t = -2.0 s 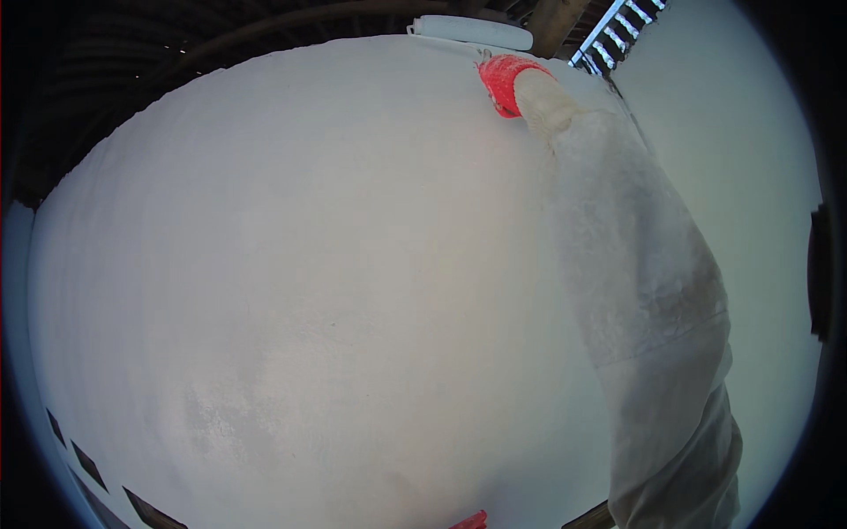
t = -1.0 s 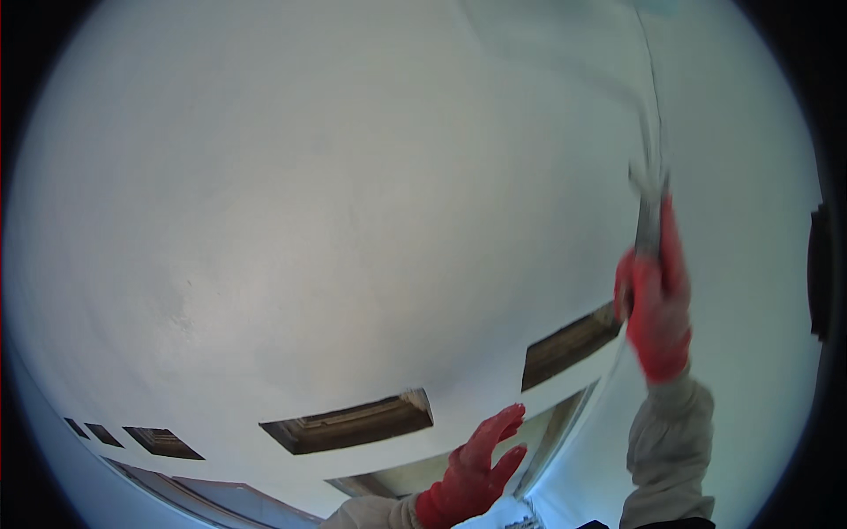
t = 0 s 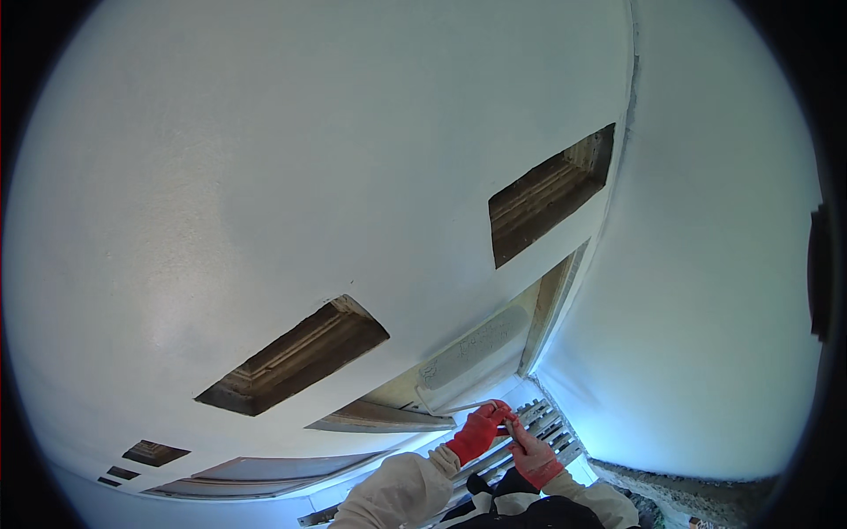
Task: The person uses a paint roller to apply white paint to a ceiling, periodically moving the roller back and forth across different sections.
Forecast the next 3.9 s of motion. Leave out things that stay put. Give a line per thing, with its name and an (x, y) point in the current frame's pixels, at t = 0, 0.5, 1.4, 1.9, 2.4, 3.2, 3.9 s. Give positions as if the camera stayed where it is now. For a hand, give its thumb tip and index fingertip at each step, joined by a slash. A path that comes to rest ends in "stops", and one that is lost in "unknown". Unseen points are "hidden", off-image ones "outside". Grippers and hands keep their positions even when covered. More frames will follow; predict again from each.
white paint roller: (474, 348) (464, 329) outside hidden hidden hidden (453, 306)
left hand: (503, 408)/(507, 410) (496, 394)/(500, 395) (389, 271)/(278, 149) (239, 309)/(109, 172) (242, 388)/(129, 297) (562, 412)/(528, 316) (581, 413)/(595, 422)
right hand: (514, 447)/(516, 422) (506, 433)/(505, 408) (428, 170)/(433, 72) unknown

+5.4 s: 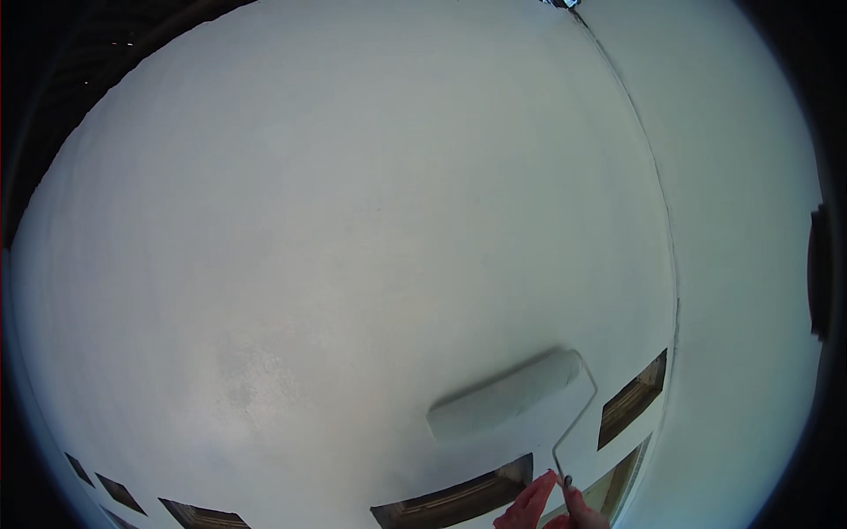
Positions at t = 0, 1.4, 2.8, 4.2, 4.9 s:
white paint roller: (504, 394) outside (473, 481) outside (539, 23)
left hand: (562, 516)/(550, 477) (447, 479)/(425, 442) outside outside/(399, 490) outside
right hand: (571, 515)/(570, 484) (388, 17)/(396, 24) outside (380, 23)/(385, 16) (528, 54)/(534, 36)

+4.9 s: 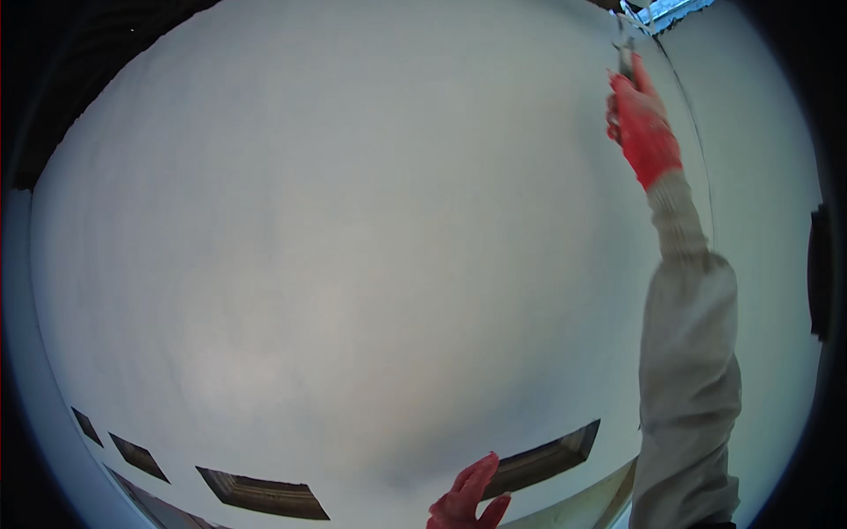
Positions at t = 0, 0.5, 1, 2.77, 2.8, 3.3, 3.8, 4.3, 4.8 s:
white paint roller: (625, 50) (556, 431) (509, 458) outside outside outside (429, 413) (437, 470) (444, 478)
left hand: (515, 494)/(504, 456) (580, 525)/(577, 497) (545, 522)/(547, 511) (411, 472)/(397, 429) (414, 475)/(401, 431) (455, 520)/(449, 481) (506, 513)/(502, 485) (484, 528)/outside outside
right hand: (615, 75)/(619, 58) outside/(604, 503) outside outside outside (520, 92)/(521, 70) outside/(490, 512) outside outside

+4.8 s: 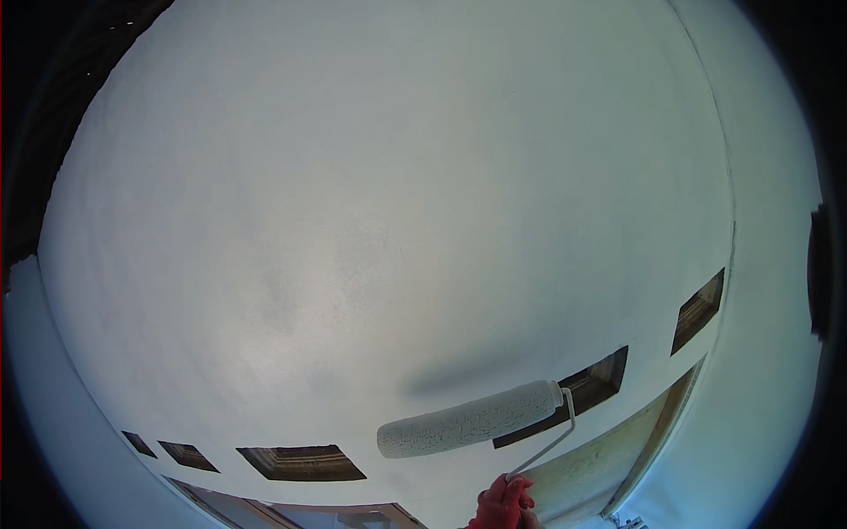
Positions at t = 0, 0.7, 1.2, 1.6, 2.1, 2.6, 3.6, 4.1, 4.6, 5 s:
white paint roller: (468, 421) (431, 248) (428, 192) (479, 361) (488, 408) (489, 408) outside hidden hidden hidden
left hand: (519, 481)/(523, 484) (506, 459)/(487, 426) (503, 465)/(478, 427) (506, 493)/(491, 465) (524, 480)/(518, 462) (529, 467)/(536, 470) (423, 432)/(409, 392) (379, 448)/(363, 418) (411, 474)/(402, 446) (406, 495)/(405, 474)
right hand: (509, 526)/(521, 496) (503, 416)/(511, 413) (500, 374)/(507, 377) (507, 476)/(515, 476) (511, 503)/(520, 499) (521, 515)/(533, 492) outside outside outside (334, 49)/(345, 17)

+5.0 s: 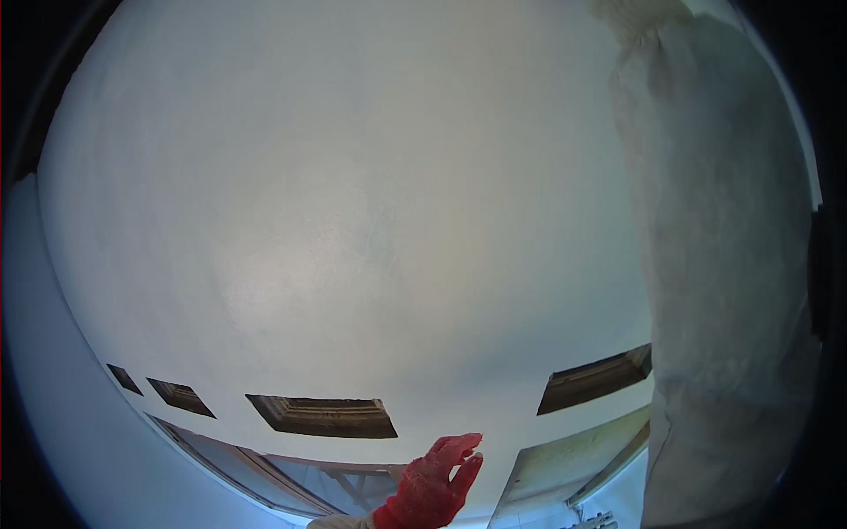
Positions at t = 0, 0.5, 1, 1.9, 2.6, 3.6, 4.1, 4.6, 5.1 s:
white paint roller: hidden (524, 228) (503, 351) (494, 247) (487, 464) (547, 284) outside hidden outside
left hand: (479, 461)/(480, 438) (482, 500)/(490, 486) (485, 509)/(488, 487) (501, 494)/(494, 464) (510, 518)/(496, 509) (516, 472)/(516, 438) (459, 431)/(456, 394) (413, 402)/(403, 364) (405, 404)/(399, 370)
right hand: outside (544, 410)/(573, 367) (513, 478)/(537, 446) (517, 428)/(542, 392) outside/(516, 524) (554, 444)/(571, 412) outside outside outside

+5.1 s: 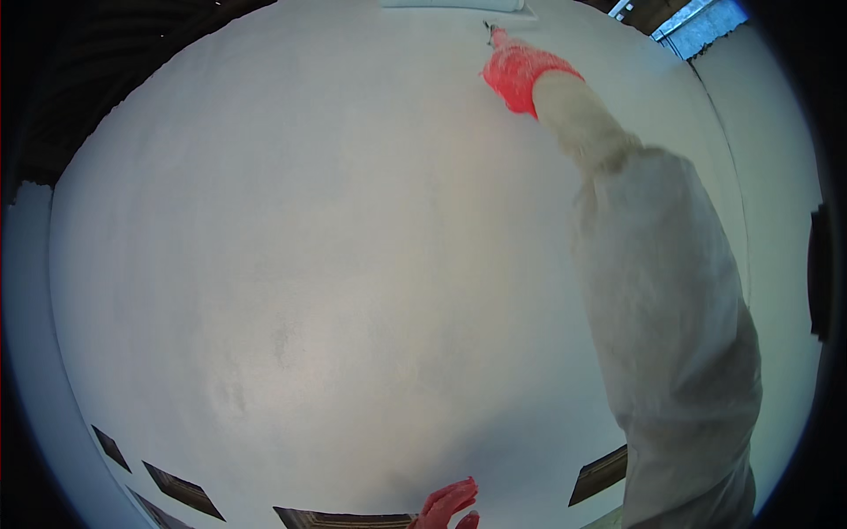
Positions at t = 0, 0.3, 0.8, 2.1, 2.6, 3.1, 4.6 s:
white paint roller: (453, 4) (510, 225) (478, 196) outside outside (527, 439) outside
left hand: (475, 511)/(471, 484) (518, 506)/(516, 480) (531, 469)/(523, 434) outside outside outside outside/(422, 514)
right hand: (498, 90)/(495, 67) (570, 398)/(587, 346) (532, 405)/(549, 354) outside outside outside (467, 19)/(474, 21)

